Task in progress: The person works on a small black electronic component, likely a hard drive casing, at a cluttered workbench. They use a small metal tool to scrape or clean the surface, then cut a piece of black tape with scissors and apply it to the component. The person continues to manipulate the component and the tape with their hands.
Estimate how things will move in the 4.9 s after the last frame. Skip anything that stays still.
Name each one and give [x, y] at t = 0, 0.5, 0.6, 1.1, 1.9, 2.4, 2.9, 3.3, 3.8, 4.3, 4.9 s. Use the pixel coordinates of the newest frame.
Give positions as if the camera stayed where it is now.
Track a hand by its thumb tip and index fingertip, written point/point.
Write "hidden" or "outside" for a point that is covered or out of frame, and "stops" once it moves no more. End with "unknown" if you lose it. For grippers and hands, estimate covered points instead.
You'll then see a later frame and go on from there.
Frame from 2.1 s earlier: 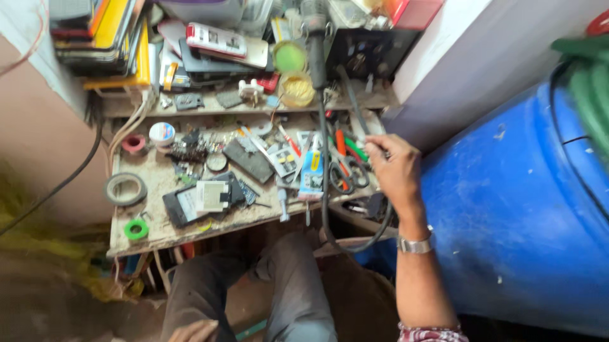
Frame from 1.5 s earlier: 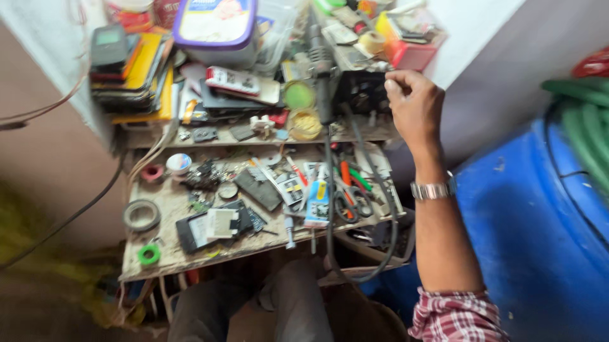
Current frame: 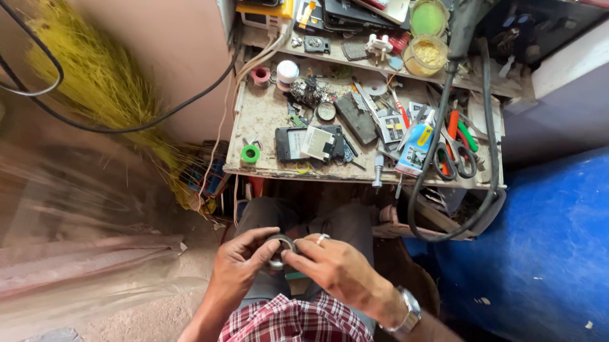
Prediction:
roll of black tape: [279, 251] [309, 248] [310, 250] [312, 252] [303, 261] [300, 263] [295, 262] [296, 267] [296, 299] outside outside
black-handled scissors: [450, 149] [450, 149] [450, 149] [450, 149] [450, 149] [450, 149] [450, 149] [450, 149] [450, 149] [447, 149] [483, 196]
left hand: [273, 243]/[277, 230] [303, 250]/[295, 226] [303, 254]/[296, 231] [299, 254]/[296, 247] [298, 260]/[288, 250] [292, 248]/[286, 237] [286, 236]/[280, 228] [286, 231]/[277, 225] [286, 258]/[283, 254] [304, 315]/[298, 309] [293, 306]/[290, 304]
right hand: [302, 266]/[285, 252] [312, 262]/[315, 248] [308, 264]/[319, 247] [305, 264]/[317, 254] [293, 280]/[307, 262] [296, 276]/[303, 261] [297, 272]/[295, 259] [301, 268]/[295, 258] [297, 312]/[290, 297] [457, 171]/[472, 163] [476, 201]/[485, 176]

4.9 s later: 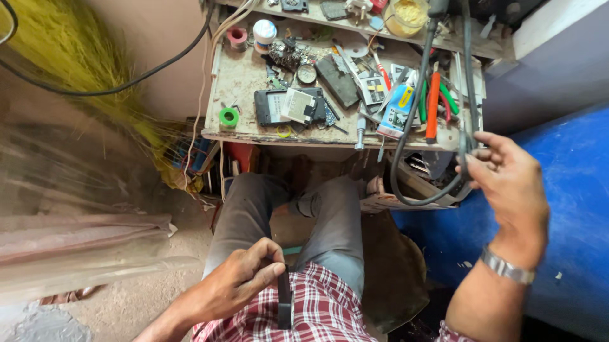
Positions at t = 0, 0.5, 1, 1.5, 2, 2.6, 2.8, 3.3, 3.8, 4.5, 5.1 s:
roll of black tape: [285, 315] [293, 300] [293, 322] [292, 320] [287, 320] [266, 203] [237, 87] [241, 72] stops
black-handled scissors: [468, 157] [394, 287] [373, 309] [363, 303] [405, 281] [451, 113] [451, 105] stops
small beige phone battery: [298, 105] [298, 105] [298, 105] [298, 105] [298, 105] [298, 105] [298, 105] [298, 105] [298, 105] [311, 100] [307, 139]
short strip of black tape: hidden hidden hidden hidden [295, 255] [236, 85] [212, 16] [286, 82] [316, 143] [373, 139] [349, 162]
left hand: [279, 266]/[276, 265] [287, 252]/[284, 248] [292, 275]/[287, 268] [294, 272]/[289, 266] [277, 292]/[281, 252] [262, 187]/[229, 135] [226, 78]/[192, 18] [286, 115]/[274, 83] [294, 153]/[304, 141] [317, 107]/[291, 71] [305, 133]/[304, 108]
right hand: [461, 158]/[470, 134] [420, 321]/[381, 271] [413, 341]/[372, 293] [391, 336]/[361, 292] [450, 317]/[409, 262] [442, 125]/[464, 123] [445, 124]/[464, 116] [387, 139]/[390, 130] [332, 150]/[326, 148] [382, 149]/[375, 148] [358, 163]/[353, 154]

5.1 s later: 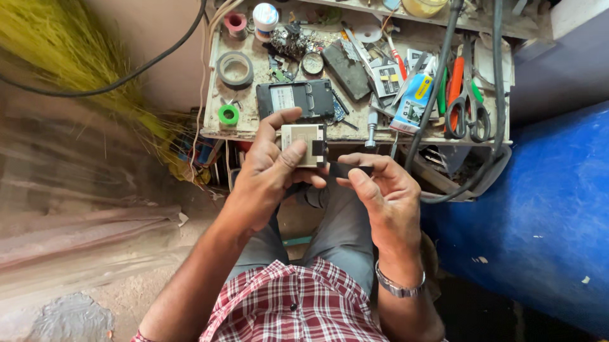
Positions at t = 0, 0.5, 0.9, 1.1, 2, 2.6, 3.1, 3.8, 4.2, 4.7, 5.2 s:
small beige phone battery: [304, 145] [307, 157] [307, 158] [309, 161] [309, 161] [305, 163] [301, 162] [299, 160] [308, 166] [319, 189] [315, 214]
short strip of black tape: [348, 171] [336, 172] [334, 175] [334, 177] [336, 177] [335, 178] [333, 178] [334, 171] [325, 172] [327, 196] [320, 227]
left hand: [300, 142]/[300, 112] [299, 159]/[311, 134] [297, 160]/[312, 139] [299, 162]/[317, 148] [313, 175]/[317, 153] [313, 181]/[315, 155] [308, 181]/[306, 155] [313, 175]/[305, 139] [313, 182]/[304, 162] [309, 204]/[311, 189] [309, 228]/[308, 210]
right hand: [357, 172]/[353, 161] [342, 176]/[340, 165] [339, 180]/[337, 168] [336, 182]/[335, 170] [337, 181]/[336, 169] [336, 182]/[335, 171] [338, 182]/[335, 172] [339, 178]/[353, 165] [335, 193]/[351, 157] [334, 197]/[335, 178] [324, 225]/[326, 204]

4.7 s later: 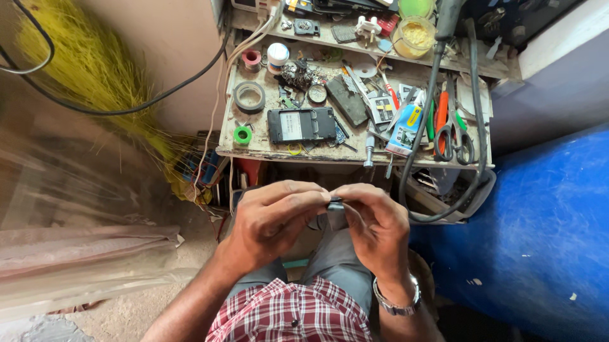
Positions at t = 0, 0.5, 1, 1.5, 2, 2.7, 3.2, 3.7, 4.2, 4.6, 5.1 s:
small beige phone battery: [325, 201] [319, 226] [310, 224] [306, 224] [304, 224] [316, 228] [313, 235] [306, 252] [314, 252] [298, 230] [302, 231]
short strip of black tape: [335, 204] [328, 234] [321, 215] [321, 222] [331, 214] [329, 224] [320, 231] [320, 252] [318, 253] [305, 224] [312, 218]
left hand: [320, 211]/[322, 196] [318, 235]/[318, 217] [316, 223]/[310, 221] [314, 217]/[309, 219] [316, 235]/[313, 222] [310, 241]/[318, 233] [309, 244]/[315, 242] [321, 271]/[320, 265] [302, 248]/[302, 246] [306, 239]/[297, 214] [304, 225]/[307, 213]
right hand: [341, 207]/[342, 190] [330, 234]/[332, 214] [323, 238]/[326, 219] [322, 236]/[342, 210] [337, 239]/[339, 213] [334, 232]/[340, 234] [329, 236]/[333, 233] [329, 247]/[323, 217] [338, 220]/[328, 210] [318, 235]/[316, 228] [314, 237]/[311, 227]

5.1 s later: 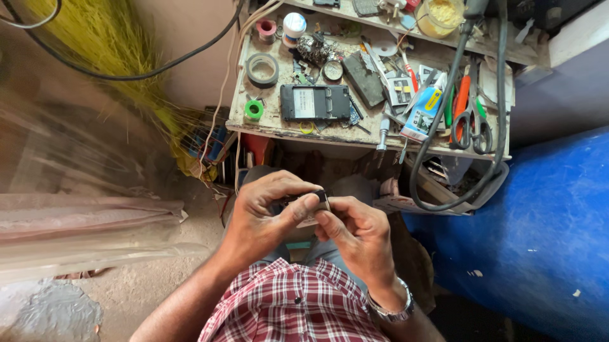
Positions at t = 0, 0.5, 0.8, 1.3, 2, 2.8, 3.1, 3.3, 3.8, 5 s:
short strip of black tape: [321, 197] [319, 210] [319, 203] [316, 204] [324, 215] [321, 211] [320, 210] [321, 203] [320, 195] [322, 200]
left hand: [312, 202]/[316, 191] [313, 207]/[317, 200] [315, 212]/[318, 195] [316, 216]/[319, 207] [325, 236]/[325, 204] [323, 226]/[329, 207] [324, 222]/[319, 197] [320, 218]/[318, 200] [319, 206]/[316, 199] [298, 207]/[299, 191]

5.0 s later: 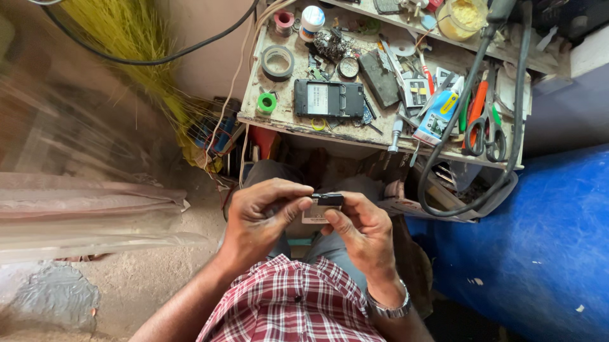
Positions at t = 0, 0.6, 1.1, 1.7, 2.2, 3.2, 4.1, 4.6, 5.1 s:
small beige phone battery: [323, 207] [323, 209] [325, 212] [326, 214] [323, 218] [327, 211] [320, 197] [302, 169] [307, 131]
short strip of black tape: [330, 199] [334, 204] [335, 209] [334, 212] [332, 211] [333, 197] [317, 183] [291, 160] [295, 121]
left hand: [306, 205]/[308, 189] [306, 215]/[305, 199] [308, 219]/[306, 207] [301, 227]/[308, 212] [304, 227]/[301, 211] [318, 242]/[313, 188] [316, 224]/[298, 170] [304, 175]/[295, 143] [306, 133]/[294, 100]
right hand: [330, 215]/[329, 196] [332, 218]/[330, 204] [330, 219]/[331, 206] [329, 220]/[328, 209] [330, 223]/[327, 211] [337, 210]/[330, 201] [338, 205]/[330, 199] [386, 241]/[375, 226] [397, 219]/[397, 211]

